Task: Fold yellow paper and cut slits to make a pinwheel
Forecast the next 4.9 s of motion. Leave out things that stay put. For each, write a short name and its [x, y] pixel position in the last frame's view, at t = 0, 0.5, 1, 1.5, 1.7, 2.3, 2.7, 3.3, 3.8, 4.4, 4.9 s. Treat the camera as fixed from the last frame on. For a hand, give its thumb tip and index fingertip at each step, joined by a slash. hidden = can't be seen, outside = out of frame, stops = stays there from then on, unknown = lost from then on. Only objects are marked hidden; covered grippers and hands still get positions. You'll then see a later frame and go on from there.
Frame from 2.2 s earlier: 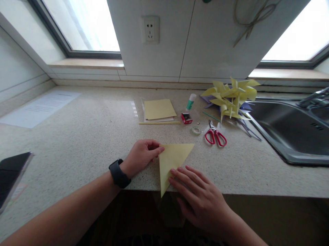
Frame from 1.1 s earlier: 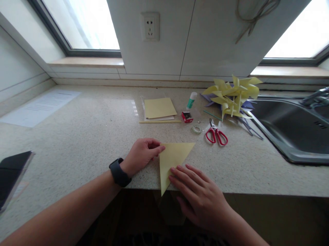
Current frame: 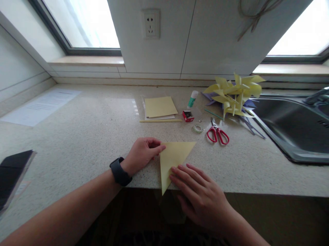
yellow paper folded into a triangle: [172, 157] [172, 157] [172, 157] [172, 157] [172, 157] [177, 155] [177, 155] [178, 155] [182, 158] [185, 160] [185, 162]
left hand: [167, 147]/[166, 148] [167, 147]/[166, 147] [166, 148]/[165, 149] [165, 147]/[166, 149] [165, 147]/[165, 148] [174, 171]/[177, 155] [178, 182]/[177, 155] [169, 170]/[175, 151] [185, 195]/[185, 170] [175, 193]/[178, 170] [162, 193]/[163, 172]
right hand: [182, 193]/[170, 178] [182, 194]/[170, 178] [179, 194]/[170, 171] [178, 197]/[166, 176] [179, 196]/[166, 176] [181, 197]/[169, 175] [185, 192]/[179, 160] [194, 176]/[198, 154] [194, 193]/[193, 167] [195, 197]/[187, 172] [225, 199]/[212, 176]

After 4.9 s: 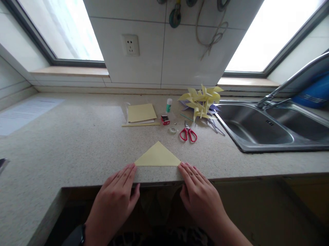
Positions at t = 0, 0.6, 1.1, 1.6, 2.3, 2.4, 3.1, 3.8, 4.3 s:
yellow paper folded into a triangle: [158, 157] [162, 193] [163, 210] [160, 196] [165, 168] [165, 167] [163, 163] [164, 165] [165, 167]
left hand: [136, 186]/[138, 167] [142, 221]/[154, 216] [161, 209]/[166, 207] [158, 205]/[162, 194] [157, 172]/[160, 158] [157, 169]/[160, 157] [157, 169]/[160, 155] [148, 171]/[147, 153] [146, 168]/[136, 151]
right hand: [188, 184]/[179, 167] [185, 185]/[179, 180] [185, 181]/[180, 175] [168, 200]/[167, 208] [167, 154]/[167, 155] [166, 154]/[166, 154] [162, 172]/[161, 155] [179, 169]/[180, 154] [182, 170]/[182, 155]

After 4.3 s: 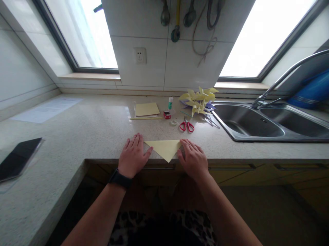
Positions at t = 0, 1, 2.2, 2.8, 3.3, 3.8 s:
yellow paper folded into a triangle: [167, 148] [169, 153] [165, 130] [163, 120] [165, 124] [164, 127]
left hand: [151, 148]/[143, 136] [146, 143]/[152, 147] [168, 125]/[169, 125] [165, 124]/[167, 122] [165, 118]/[167, 123] [166, 122]/[167, 125]
right hand: [181, 150]/[181, 140] [184, 165]/[182, 163] [174, 136]/[170, 134] [169, 114]/[168, 116] [168, 119]/[168, 120] [166, 122]/[166, 122]

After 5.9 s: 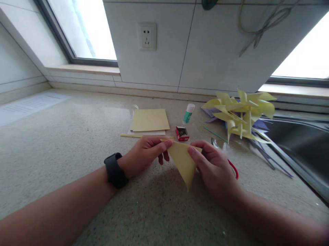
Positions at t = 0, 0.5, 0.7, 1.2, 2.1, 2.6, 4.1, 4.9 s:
yellow paper folded into a triangle: [184, 159] [182, 153] [182, 152] [182, 153] [181, 153] [181, 152] [175, 139] [172, 136]
left hand: [173, 142]/[177, 150] [171, 139]/[178, 142] [172, 140]/[178, 141] [171, 138]/[178, 143] [171, 137]/[176, 146] [170, 138]/[174, 147] [160, 125]/[160, 139] [158, 124]/[158, 134]
right hand: [187, 147]/[186, 152] [190, 144]/[188, 147] [191, 143]/[187, 146] [190, 143]/[187, 147] [190, 144]/[187, 147] [193, 144]/[190, 150] [180, 151]/[178, 160] [179, 149]/[179, 160]

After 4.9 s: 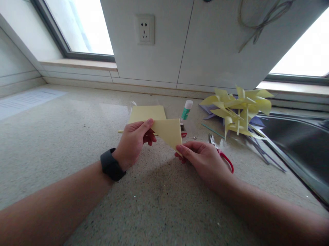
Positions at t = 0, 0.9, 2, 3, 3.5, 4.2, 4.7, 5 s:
yellow paper folded into a triangle: [170, 131] [166, 128] [166, 143] [177, 156] [175, 159] [170, 128] [173, 137] [178, 136]
left hand: [155, 120]/[156, 130] [152, 118]/[152, 127] [154, 155]/[152, 162] [175, 144]/[170, 161] [169, 142]/[154, 159] [157, 123]/[163, 133] [174, 153]/[174, 158] [180, 152]/[181, 162]
right hand: [176, 145]/[176, 156] [175, 145]/[176, 157] [189, 144]/[189, 150] [188, 144]/[187, 148] [188, 141]/[191, 150] [184, 140]/[180, 136] [185, 138]/[185, 134] [176, 147]/[177, 156]

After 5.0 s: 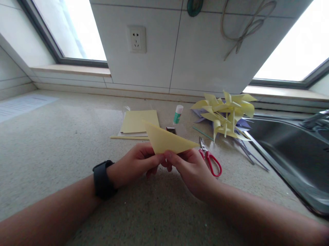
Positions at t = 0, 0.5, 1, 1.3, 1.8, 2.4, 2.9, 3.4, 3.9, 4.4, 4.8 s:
yellow paper folded into a triangle: [167, 141] [166, 144] [165, 145] [164, 146] [164, 147] [163, 146] [163, 148] [166, 147] [168, 147] [167, 146] [170, 145]
left hand: [168, 156]/[170, 166] [167, 160]/[166, 179] [168, 164]/[171, 176] [169, 165]/[171, 177] [167, 164]/[171, 177] [168, 163]/[169, 181] [167, 163]/[171, 182] [163, 155]/[168, 172] [151, 138]/[153, 155] [153, 137]/[153, 154] [153, 137]/[155, 155]
right hand: [164, 152]/[165, 161] [168, 153]/[171, 176] [176, 142]/[178, 158] [178, 143]/[178, 162] [179, 143]/[178, 163] [166, 155]/[170, 172] [178, 146]/[179, 166] [184, 138]/[185, 153] [185, 139]/[186, 154] [185, 138]/[184, 151] [170, 150]/[173, 165]

